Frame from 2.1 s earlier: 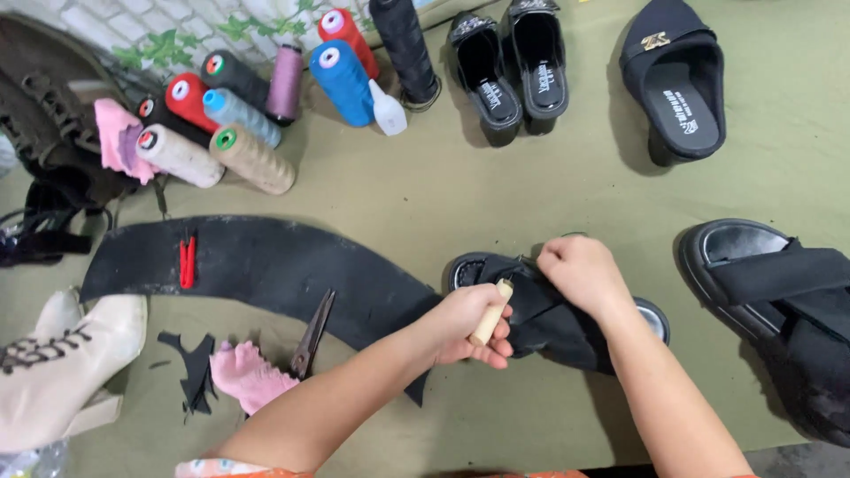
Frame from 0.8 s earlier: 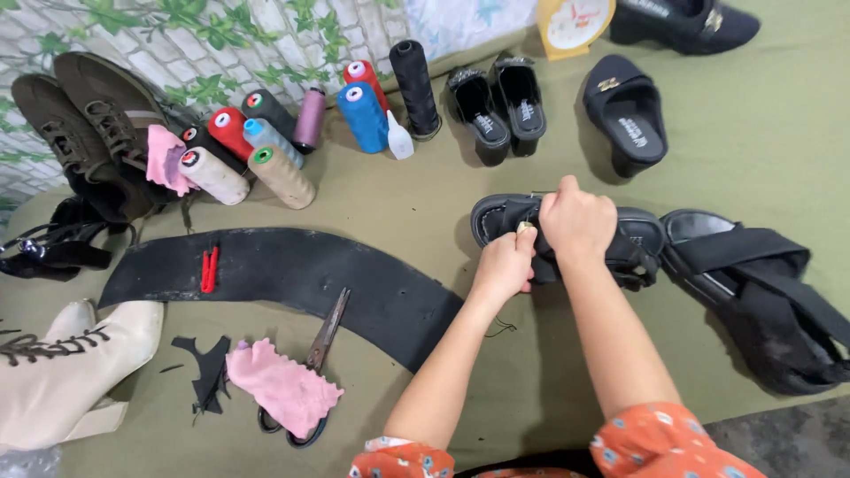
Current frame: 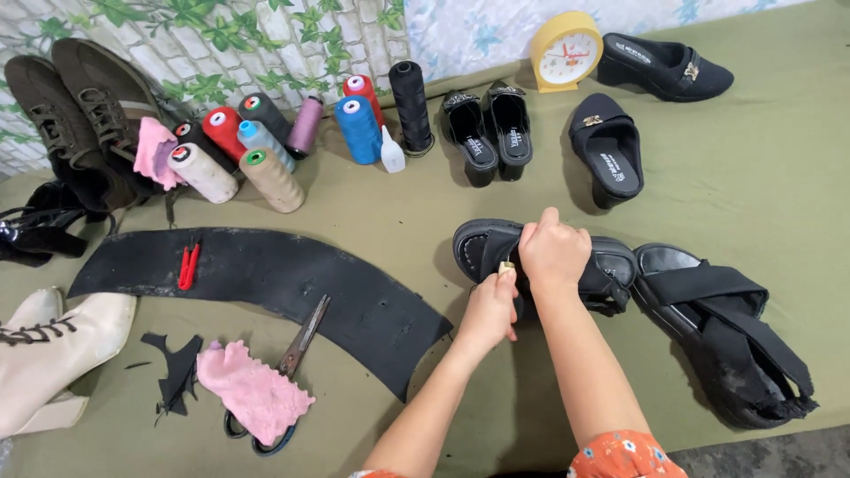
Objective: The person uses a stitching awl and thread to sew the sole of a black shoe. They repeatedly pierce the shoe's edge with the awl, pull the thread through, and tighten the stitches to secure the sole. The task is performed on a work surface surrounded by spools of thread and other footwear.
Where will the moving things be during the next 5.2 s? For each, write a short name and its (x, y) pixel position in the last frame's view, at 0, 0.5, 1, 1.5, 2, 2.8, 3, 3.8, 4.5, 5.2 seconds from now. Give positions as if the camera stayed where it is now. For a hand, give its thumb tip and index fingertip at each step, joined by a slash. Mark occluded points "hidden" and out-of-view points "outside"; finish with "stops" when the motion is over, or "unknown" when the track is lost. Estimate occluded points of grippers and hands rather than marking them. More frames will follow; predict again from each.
black cross-strap sandal: (545, 266) (542, 265) (541, 265) (553, 253) (547, 270) (524, 277) (518, 278) (508, 280) stops
wooden-handled stitching awl: (505, 272) (507, 275) (507, 279) (475, 297) (477, 246) (449, 248) (438, 253) (432, 239) (441, 235) (469, 250)
left hand: (508, 272)/(516, 296) (512, 277)/(507, 295) (508, 278)/(521, 304) (473, 300)/(484, 325) (495, 249)/(476, 257) (475, 259)/(463, 263) (466, 263)/(453, 270) (454, 247)/(444, 253) (455, 240)/(443, 245) (466, 262)/(459, 262)
right hand: (541, 224)/(545, 232) (540, 224)/(544, 231) (542, 223)/(544, 232) (555, 204)/(562, 208) (536, 219)/(528, 225) (526, 230)/(518, 235) (508, 223)/(509, 238) (495, 255)/(489, 239) (483, 246)/(484, 246) (494, 245)/(492, 244)

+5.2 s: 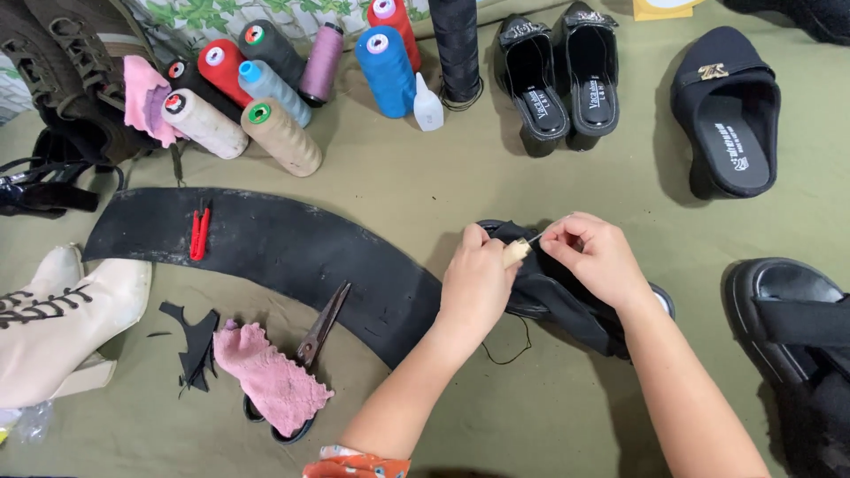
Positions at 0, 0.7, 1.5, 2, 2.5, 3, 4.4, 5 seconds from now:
wooden-handled stitching awl: (515, 251) (512, 251) (505, 248) (513, 228) (516, 242) (525, 240) (505, 227) (517, 236)
length of black thread: (511, 355) (516, 358) (518, 361) (505, 353) (498, 342) (490, 337) (532, 246) (533, 246)
left hand: (510, 268)/(501, 264) (504, 267)/(496, 258) (510, 262)/(493, 260) (521, 250)/(510, 238) (526, 258)/(517, 248) (536, 253)/(528, 241) (516, 251)/(517, 240) (530, 253)/(515, 251)

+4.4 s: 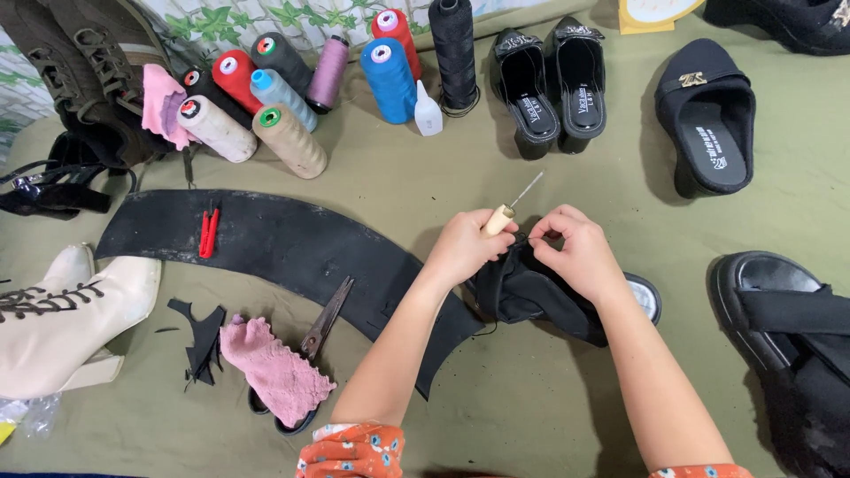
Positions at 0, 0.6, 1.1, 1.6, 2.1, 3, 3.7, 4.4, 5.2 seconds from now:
wooden-handled stitching awl: (499, 220) (512, 230) (511, 221) (508, 221) (518, 235) (510, 218) (509, 217) (506, 218) (513, 288)
length of black thread: (526, 239) (527, 238) (523, 239) (521, 239) (523, 243) (519, 245) (523, 244) (546, 215) (549, 222)
left hand: (510, 242)/(511, 233) (523, 246)/(510, 245) (521, 242)/(512, 235) (516, 244)/(512, 239) (515, 246)/(513, 236) (520, 240)/(510, 236) (519, 241)/(510, 236) (517, 235)/(507, 231) (538, 295)/(544, 299)
right hand: (533, 245)/(536, 243) (534, 243)/(535, 241) (530, 243)/(531, 238) (526, 247)/(526, 243) (527, 247)/(529, 243) (522, 252)/(531, 245) (529, 246)/(537, 250) (552, 249)/(549, 240) (682, 402)/(619, 398)

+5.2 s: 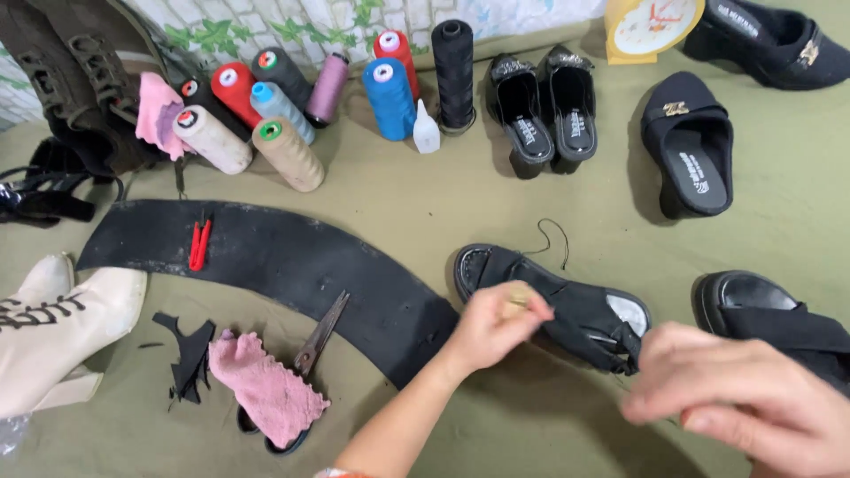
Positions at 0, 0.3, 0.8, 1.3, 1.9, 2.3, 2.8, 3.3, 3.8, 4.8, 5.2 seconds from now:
wooden-handled stitching awl: (515, 305) (486, 286) (485, 288) (499, 276) (501, 268) (504, 251) (522, 254) (526, 260) (520, 254) (502, 250) (491, 257)
length of black thread: (551, 239) (551, 239) (542, 247) (558, 237) (581, 238) (562, 236) (569, 241) (587, 242) (593, 246) (598, 248) (575, 245)
left hand: (540, 312)/(546, 317) (498, 301)/(504, 296) (495, 305)/(484, 290) (514, 281)/(500, 290) (512, 276)/(497, 278) (529, 254)/(537, 262) (545, 263)/(537, 272) (544, 266)/(535, 275) (541, 262)/(539, 271) (527, 255)/(522, 269) (516, 262)/(509, 280)
right hand: (693, 419)/(630, 415) (564, 246)/(530, 225) (555, 242)/(556, 255) (575, 233)/(572, 245) (583, 241)/(599, 219) (574, 220)/(577, 241) (585, 211)/(585, 241) (621, 215)/(617, 248) (635, 216)/(633, 249) (623, 215)/(619, 243) (567, 241)/(577, 227)

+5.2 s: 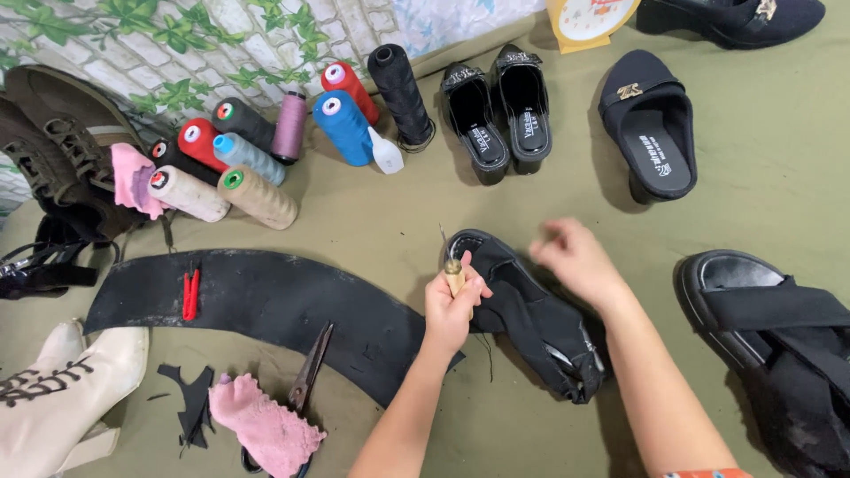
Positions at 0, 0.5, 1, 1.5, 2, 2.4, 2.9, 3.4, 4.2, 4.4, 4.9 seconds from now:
black cross-strap sandal: (529, 316) (472, 372) (470, 374) (471, 375) (469, 386) (472, 379) (472, 377) (481, 373) (551, 377) (545, 363) (528, 347)
wooden-handled stitching awl: (454, 276) (407, 324) (406, 321) (403, 322) (425, 307) (418, 289) (403, 284) (423, 275) (440, 385) (430, 384) (423, 383)
length of black thread: (531, 255) (483, 327) (480, 329) (480, 335) (476, 341) hidden hidden hidden hidden (501, 281) (493, 265)
left hand: (480, 278)/(476, 297) (428, 325)/(430, 342) (428, 321)/(428, 337) (424, 318)/(423, 337) (442, 318)/(445, 271) (437, 303)/(441, 255) (423, 299)/(436, 259) (456, 291)/(465, 262) (497, 411)/(503, 346) (493, 407)/(504, 356) (469, 394)/(499, 389)
right hand: (529, 249)/(543, 231) (476, 359)/(484, 328) (473, 360)/(480, 329) (451, 376)/(479, 325) (452, 374)/(479, 329) (462, 373)/(482, 326) (463, 372)/(485, 321) (481, 363)/(495, 326) (562, 340)/(510, 297) (539, 314)/(496, 285) (543, 305)/(491, 260)

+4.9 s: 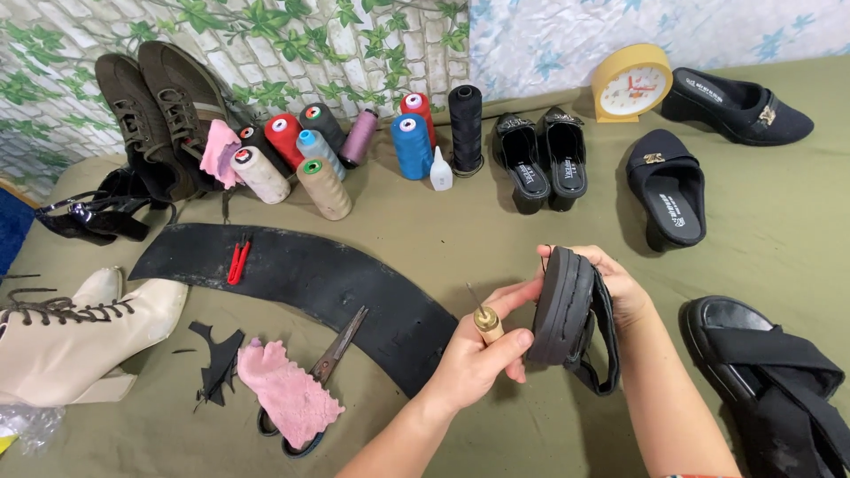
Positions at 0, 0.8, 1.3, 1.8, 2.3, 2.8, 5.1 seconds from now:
black cross-strap sandal: (571, 316) (548, 305) (529, 297) (536, 341) (540, 339) (538, 336) (527, 343)
wooden-handled stitching awl: (489, 324) (471, 335) (446, 319) (453, 283) (497, 287) (504, 276) (497, 314)
length of black thread: (547, 251) (556, 244) (583, 341) (541, 281) (560, 287) stops
left hand: (530, 332)/(550, 338) (512, 331)/(513, 287) (483, 312)/(482, 276) (466, 286)/(457, 298) (496, 298)/(485, 266) (509, 278)/(511, 265) (501, 319)/(498, 291)
right hand: (581, 293)/(540, 254) (581, 287)/(560, 245) (556, 293)/(525, 252) (532, 310)/(544, 267) (546, 329)/(552, 310) (493, 412)/(505, 370) unknown

